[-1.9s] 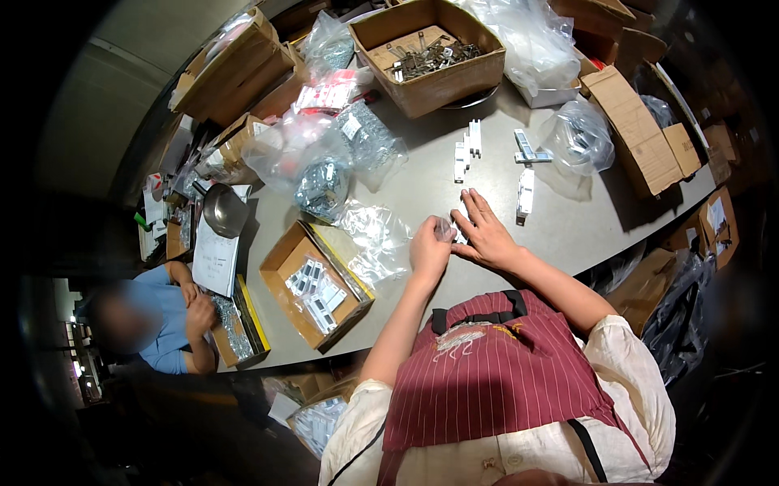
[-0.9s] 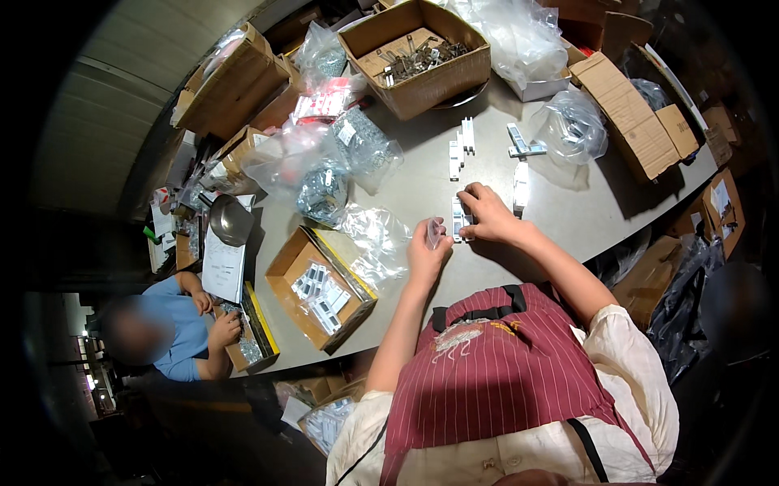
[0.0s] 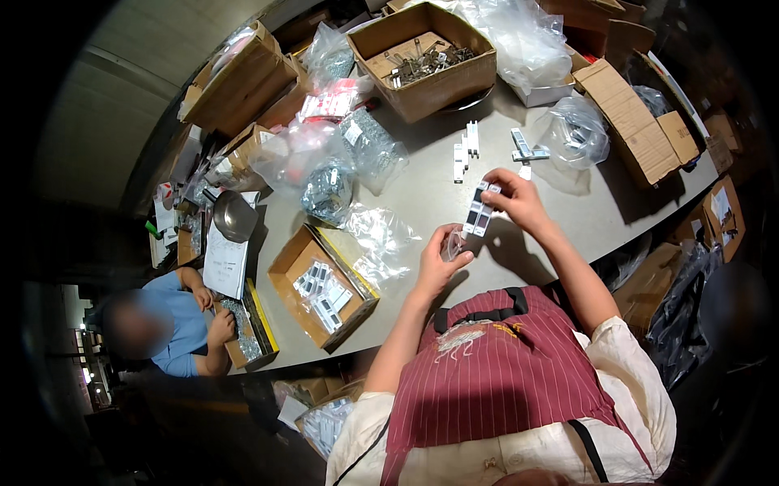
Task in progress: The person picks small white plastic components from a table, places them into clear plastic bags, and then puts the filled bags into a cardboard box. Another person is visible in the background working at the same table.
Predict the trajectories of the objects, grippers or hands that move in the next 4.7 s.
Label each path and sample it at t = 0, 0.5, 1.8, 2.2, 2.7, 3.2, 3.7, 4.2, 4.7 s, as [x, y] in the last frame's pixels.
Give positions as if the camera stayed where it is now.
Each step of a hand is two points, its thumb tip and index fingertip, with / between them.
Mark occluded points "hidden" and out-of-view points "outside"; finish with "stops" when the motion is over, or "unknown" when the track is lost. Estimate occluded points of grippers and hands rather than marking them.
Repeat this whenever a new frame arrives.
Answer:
white plastic components: [481, 209] [466, 223] hidden hidden [319, 283] stops
small clear plastic bag: [454, 244] [466, 274] [428, 259] [393, 302] [315, 287] stops
small clear plastic bag: hidden hidden hidden hidden [387, 235] [405, 245] [461, 245] [467, 246] [467, 249]
left hand: [472, 255]/[462, 233] [477, 250]/[487, 248] [414, 263]/[410, 263] [368, 294]/[366, 292] [293, 309]/[289, 306] [388, 253]/[379, 243] [466, 249]/[452, 248] [482, 251]/[470, 241] [482, 248]/[473, 245]
right hand: [482, 198]/[481, 187] [468, 215]/[459, 198] [431, 266]/[425, 248] [398, 289]/[394, 281] [391, 241]/[390, 224] [418, 234]/[407, 227] [495, 257]/[472, 241] [501, 183]/[492, 166] [537, 169]/[550, 164]

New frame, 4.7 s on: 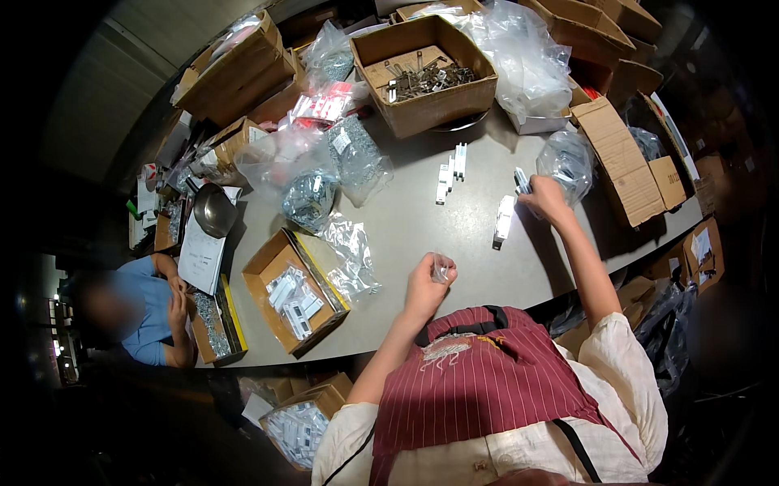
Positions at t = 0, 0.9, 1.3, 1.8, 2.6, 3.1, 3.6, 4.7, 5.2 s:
white plastic components: [523, 183] [555, 257] [534, 260] [529, 275] [497, 258] [460, 298] [417, 271] [290, 287] [292, 263]
small clear plastic bag: [442, 270] [536, 261] [515, 255] [505, 259] [488, 263] [459, 295] [419, 268] [292, 289] [292, 263]
small clear plastic bag: hidden hidden hidden hidden hidden hidden hidden [366, 260] [406, 274]
left hand: [457, 271]/[448, 266] [526, 263]/[526, 253] [521, 261]/[517, 253] [514, 269]/[507, 260] [510, 278]/[512, 270] [467, 284]/[490, 261] [387, 263]/[388, 255] [275, 305]/[274, 300] [397, 287]/[394, 269]
right hand: [520, 197]/[534, 193] [545, 265]/[559, 261] [524, 277]/[543, 261] [527, 251]/[540, 240] [510, 247]/[513, 239] [474, 269]/[466, 261] [425, 259]/[424, 249] [367, 263]/[373, 251] [418, 272]/[417, 266]

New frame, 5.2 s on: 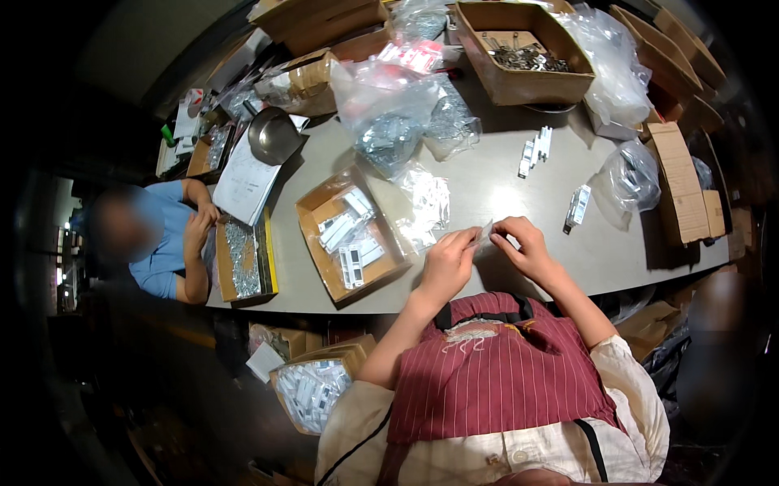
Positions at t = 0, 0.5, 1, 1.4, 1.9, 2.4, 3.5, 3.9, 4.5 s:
white plastic components: [577, 208] [577, 208] [578, 205] [573, 220] [572, 229] [562, 241] [586, 240] [585, 249] [551, 260]
small clear plastic bag: [484, 237] [514, 256] [515, 250] [533, 235] [522, 226] [532, 241] [572, 261] [579, 256] [544, 265]
left hand: [474, 248]/[475, 229] [513, 258]/[505, 253] [523, 254]/[514, 245] [544, 242]/[534, 233] [532, 226]/[521, 220] [554, 251]/[538, 245] [575, 293]/[573, 279] [582, 290]/[585, 276] [560, 280]/[565, 261]
right hand: [496, 237]/[495, 231] [544, 272]/[528, 254] [563, 202]/[574, 194] [572, 207]/[576, 201] [566, 216]/[573, 211] [562, 224]/[561, 218] [592, 223]/[595, 212] [588, 232]/[592, 220] [570, 263]/[565, 247]

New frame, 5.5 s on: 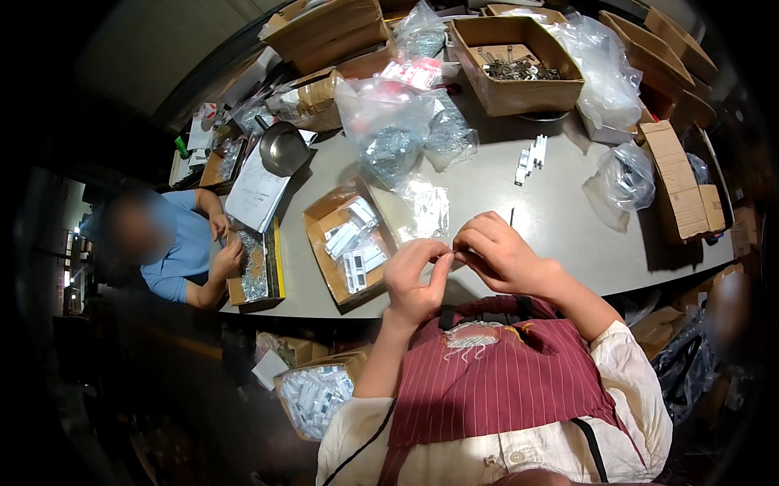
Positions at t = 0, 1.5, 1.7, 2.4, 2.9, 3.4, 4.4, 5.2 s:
small clear plastic bag: [455, 258] [362, 212] stops
white plastic components: [506, 217] [506, 217] [506, 217] [515, 231] [508, 246] [527, 267] [537, 279] [534, 237]
small clear plastic bag: hidden [480, 250] [482, 261] [488, 247] [490, 243] [504, 256] [516, 272] [529, 278]
left hand: [446, 256]/[445, 253] [484, 253]/[473, 248] [483, 265]/[479, 255] [501, 255]/[490, 247] [519, 248]/[507, 239] [531, 269]/[516, 261] [535, 286]/[525, 275] [549, 274]/[550, 261]
right hand: [464, 258]/[463, 248] [515, 261]/[496, 249] [521, 282]/[498, 269] [506, 220]/[514, 208] [516, 240]/[510, 232] [539, 247]/[530, 247] [536, 270]/[532, 258] [538, 239]/[529, 221]

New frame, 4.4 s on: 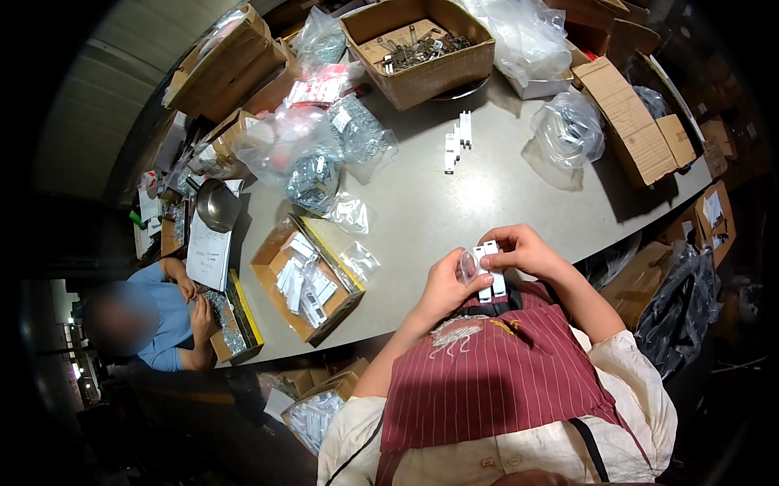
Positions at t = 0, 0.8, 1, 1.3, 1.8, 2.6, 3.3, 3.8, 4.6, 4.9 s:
white plastic components: [489, 270] [467, 237] [458, 255] [460, 275] [449, 256] [369, 276] [319, 289] [308, 286] hidden hidden
small clear plastic bag: [467, 266] [473, 280] [467, 279] [462, 282] [452, 254] [373, 285] [318, 289] [308, 286] hidden hidden
white plastic components: [450, 152] [450, 152] [450, 152] [450, 152] [450, 152] [450, 152] [450, 152] [450, 152] [471, 202] [483, 210]
small clear plastic bag: [358, 261] [358, 261] [358, 261] [358, 261] [358, 261] [358, 261] [354, 267] [349, 272] [421, 235] [425, 224]
left hand: [488, 278]/[477, 267] [490, 274]/[492, 256] [479, 263]/[482, 252] [472, 276]/[484, 254] [430, 245]/[432, 234] [363, 284]/[359, 282] [293, 292]/[290, 290] [362, 276]/[352, 259] [424, 236]/[417, 219] [486, 234]/[471, 208]
right hand: [484, 263]/[479, 251] [467, 241]/[455, 222] [464, 243]/[451, 229] [475, 269]/[460, 256] [460, 237]/[461, 232] [382, 283]/[370, 274] [360, 262]/[357, 253] [405, 249]/[406, 247] [487, 223]/[474, 212] [493, 206]/[488, 191]

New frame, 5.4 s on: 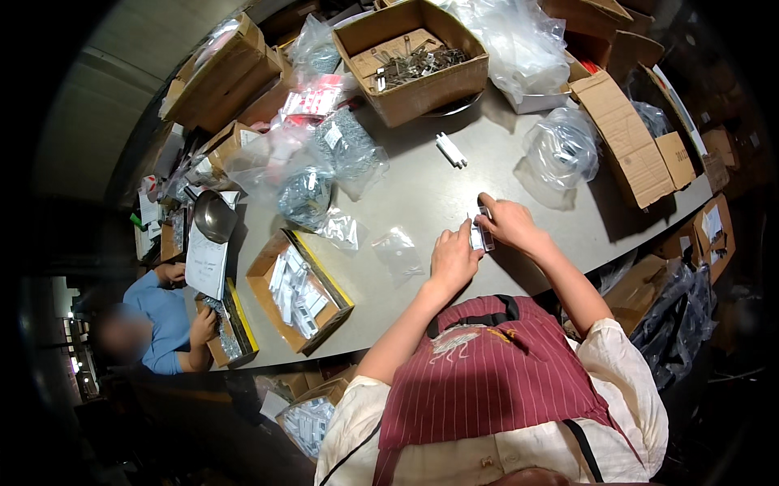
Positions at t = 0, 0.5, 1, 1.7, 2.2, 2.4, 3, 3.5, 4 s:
white plastic components: [481, 232] [465, 230] [443, 229] [436, 242] [441, 249] [445, 243] [448, 239] [441, 255] [442, 262]
small clear plastic bag: [398, 253] [398, 253] [420, 277] [421, 272] [424, 276] [427, 270] [426, 267] [427, 278] [430, 283]
left hand: [478, 251]/[469, 225] [391, 251]/[385, 242] [429, 257]/[414, 244] [444, 256]/[420, 235] [449, 273]/[439, 243] [441, 262]/[441, 241] [449, 253]/[436, 250] [449, 258]/[449, 250] [437, 259]/[438, 244]
right hand: [480, 221]/[485, 203] [455, 224]/[456, 206] [446, 209]/[440, 201] [439, 237]/[439, 217] [448, 239]/[443, 225] [452, 235]/[450, 220] [458, 230]/[457, 214] [455, 254]/[447, 246] [460, 252]/[450, 237]

